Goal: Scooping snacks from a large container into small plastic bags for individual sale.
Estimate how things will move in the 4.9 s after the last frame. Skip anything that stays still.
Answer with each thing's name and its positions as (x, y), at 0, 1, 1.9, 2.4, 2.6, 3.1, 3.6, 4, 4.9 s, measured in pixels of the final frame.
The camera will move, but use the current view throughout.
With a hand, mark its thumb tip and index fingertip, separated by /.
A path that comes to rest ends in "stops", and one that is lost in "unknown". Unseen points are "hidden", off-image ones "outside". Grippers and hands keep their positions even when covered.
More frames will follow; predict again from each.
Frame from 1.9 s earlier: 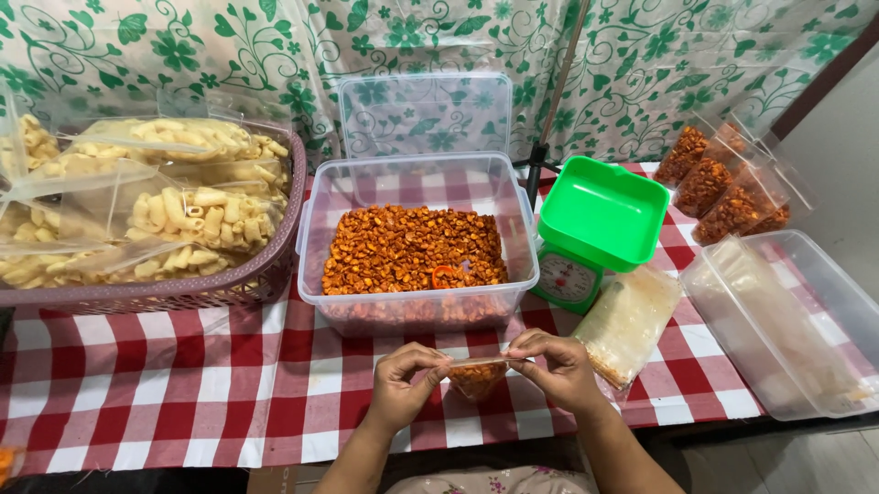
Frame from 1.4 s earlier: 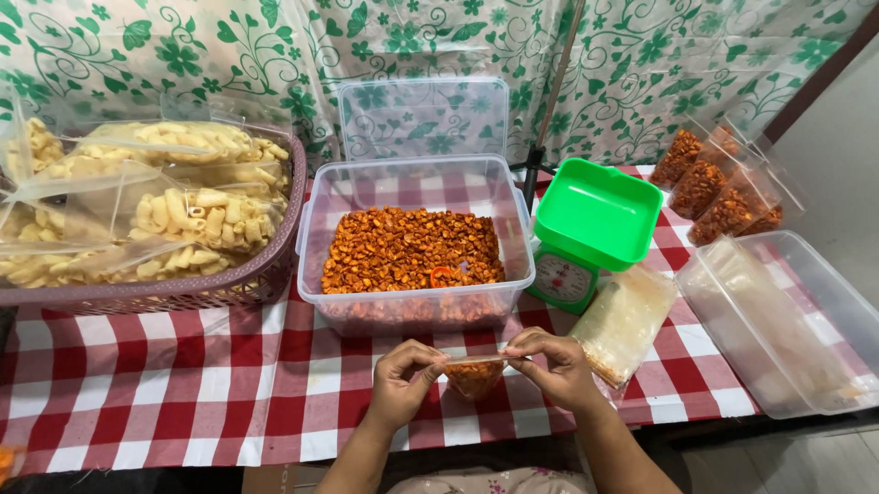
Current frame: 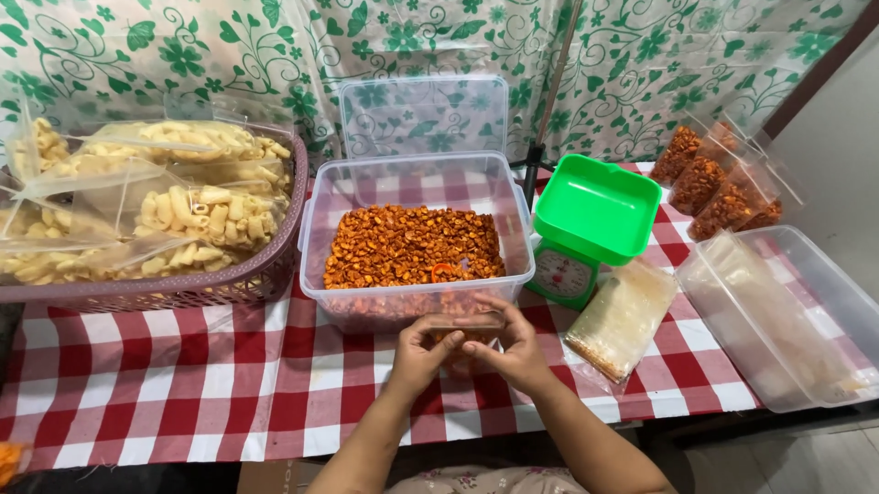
small filled bag of orange snacks: (464, 340) (464, 353) (462, 346) (430, 390) (410, 417) (764, 373) (714, 161) (653, 145) (653, 163)
left hand: (463, 336)/(459, 326) (444, 347)/(451, 341) (432, 338)/(439, 339) (411, 376)/(412, 373) (378, 399)/(384, 374) (344, 401)/(336, 364) (409, 390)/(403, 355) (406, 359)/(413, 362) (605, 358)/(626, 319)
right hand: (463, 353)/(477, 295) (491, 349)/(496, 339) (491, 345)/(495, 339) (437, 392)/(440, 381) (414, 404)/(413, 397) (815, 323)/(793, 329) outside (702, 115)/(705, 108) (607, 355)/(617, 309)

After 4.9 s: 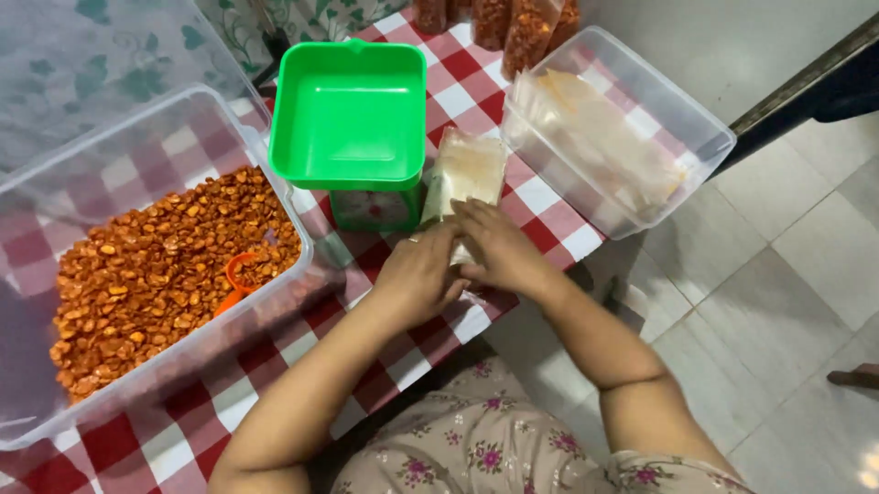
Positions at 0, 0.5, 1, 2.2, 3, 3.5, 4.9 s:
empty clear zip bag: (467, 185) (468, 235) (353, 405) (330, 434) (243, 451) (255, 428) (300, 388)
left hand: (460, 284)/(462, 233) (468, 296)/(451, 249) (427, 416)/(302, 377) (382, 439)/(308, 408) (318, 452)/(260, 392) (325, 401)/(281, 374) (246, 468)/(205, 438)
right hand: (464, 272)/(454, 217) (491, 248)/(494, 241) (374, 389)/(367, 372) (352, 432)/(344, 383) (334, 381)/(317, 382) (358, 385)/(331, 368) (360, 398)/(323, 355)

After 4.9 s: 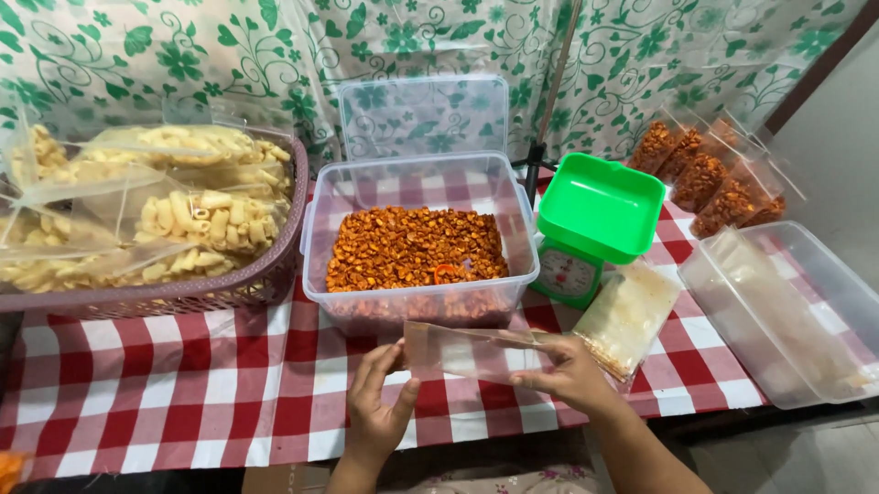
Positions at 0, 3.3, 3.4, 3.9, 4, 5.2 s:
empty clear zip bag: (470, 354) (469, 385) (458, 386) (423, 392) (425, 390) (454, 347)
right hand: (512, 386)/(500, 339) (510, 406)/(490, 370) (500, 406)/(480, 372) (454, 412)/(437, 376) (451, 412)/(436, 375) (484, 373)/(469, 332)

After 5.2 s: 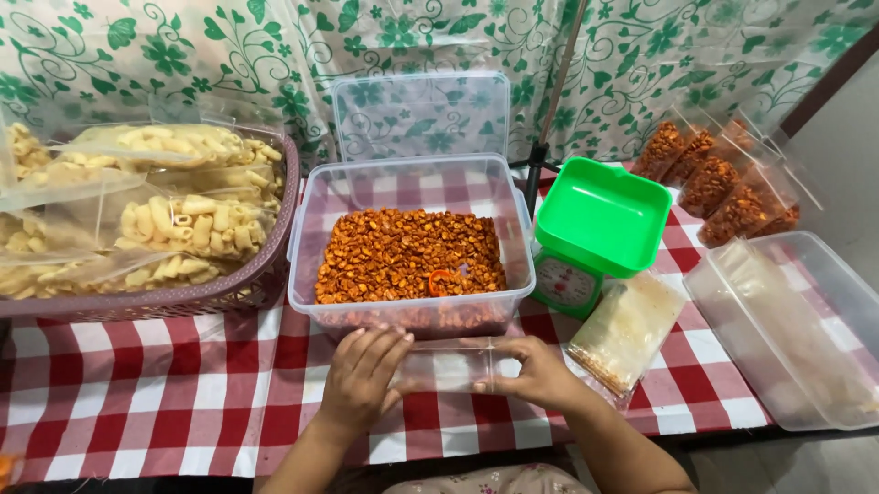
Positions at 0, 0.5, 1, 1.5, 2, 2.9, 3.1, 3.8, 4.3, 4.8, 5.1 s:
empty clear zip bag: (448, 365) (441, 346) (437, 355) (435, 366) (443, 363) (437, 371) (439, 365) (443, 361) (445, 364) (437, 367) (434, 371)
left hand: (424, 384)/(405, 338) (389, 371)/(376, 340) (376, 367)/(371, 351) (381, 365)/(372, 352) (385, 374)/(379, 384) (373, 369)/(368, 377) (375, 367)/(369, 372) (389, 380)/(387, 371) (387, 378)/(378, 389) (368, 377)/(366, 354) (369, 367)/(370, 358)

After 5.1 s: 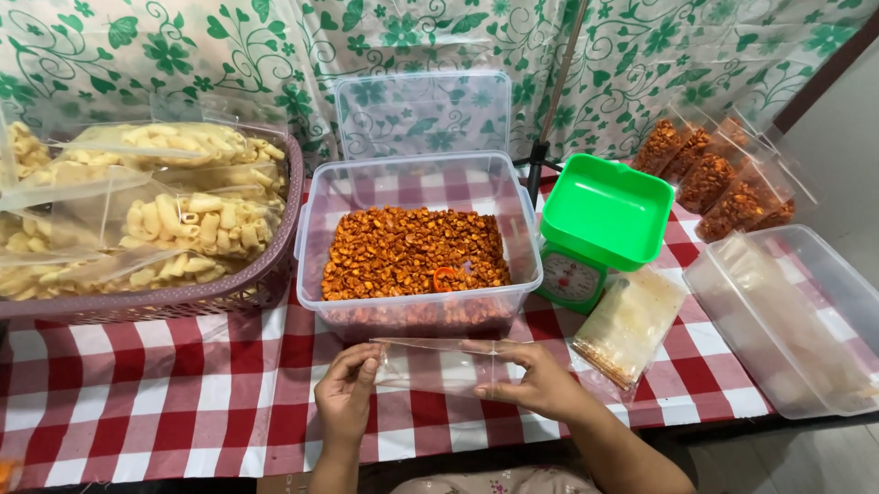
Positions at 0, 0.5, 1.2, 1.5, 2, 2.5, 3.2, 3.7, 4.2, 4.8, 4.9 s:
left hand: (374, 364)/(375, 354) (370, 363)/(375, 362) (364, 364)/(367, 363) (366, 364)/(369, 360) (365, 363)/(372, 356) (371, 360)/(372, 356) (372, 360)/(374, 363) (374, 359)/(376, 361) (388, 366)/(372, 343) (497, 379)/(470, 324) (490, 376)/(465, 324)
right hand: (481, 397)/(465, 349) (475, 398)/(461, 355) (472, 398)/(460, 354) (472, 397)/(459, 351) (473, 397)/(459, 350) (471, 399)/(456, 352) (475, 395)/(464, 354) (477, 393)/(473, 354) (492, 390)/(483, 352) (484, 383)/(471, 354) (487, 382)/(468, 356)

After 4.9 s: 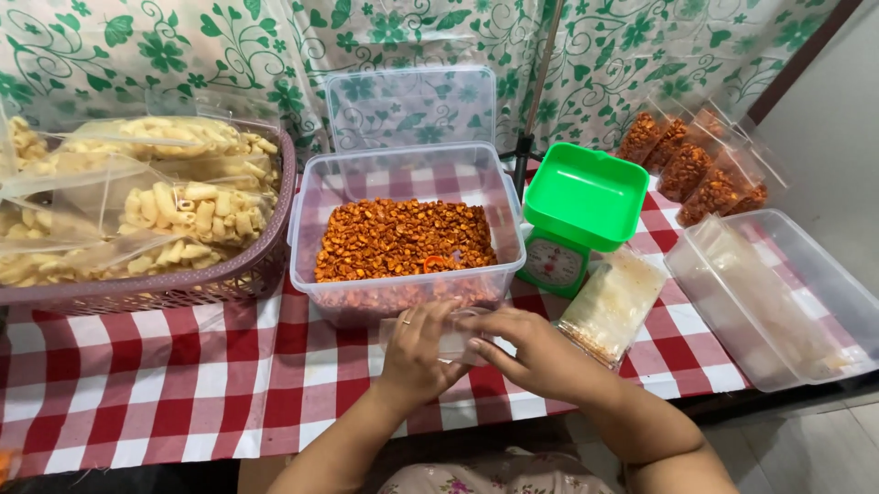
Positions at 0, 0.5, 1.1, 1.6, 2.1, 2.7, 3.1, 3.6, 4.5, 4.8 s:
empty clear zip bag: (444, 336) (429, 330) (397, 333) (395, 315) stops
orange plastic scoop: (435, 265) (435, 265) (435, 265) (435, 265) (435, 265) (438, 269) (356, 207) (347, 225) (338, 210) (340, 244)
left hand: (480, 347)/(455, 298) (462, 347)/(436, 302) (428, 365)/(406, 297) (426, 336)/(395, 285) (430, 336)/(397, 292) (425, 333)/(398, 288) (423, 330)/(393, 287) (423, 326)/(393, 285) (418, 319)/(391, 282) (419, 316)/(391, 281)
right hand: (476, 349)/(458, 326) (496, 289)/(488, 267) (465, 246)/(458, 212) (456, 246)/(450, 218) (457, 242)/(447, 218) (444, 282)/(433, 284) (360, 225)/(359, 223) (368, 264)/(366, 267) (358, 253)/(353, 251) (358, 259)/(344, 259)

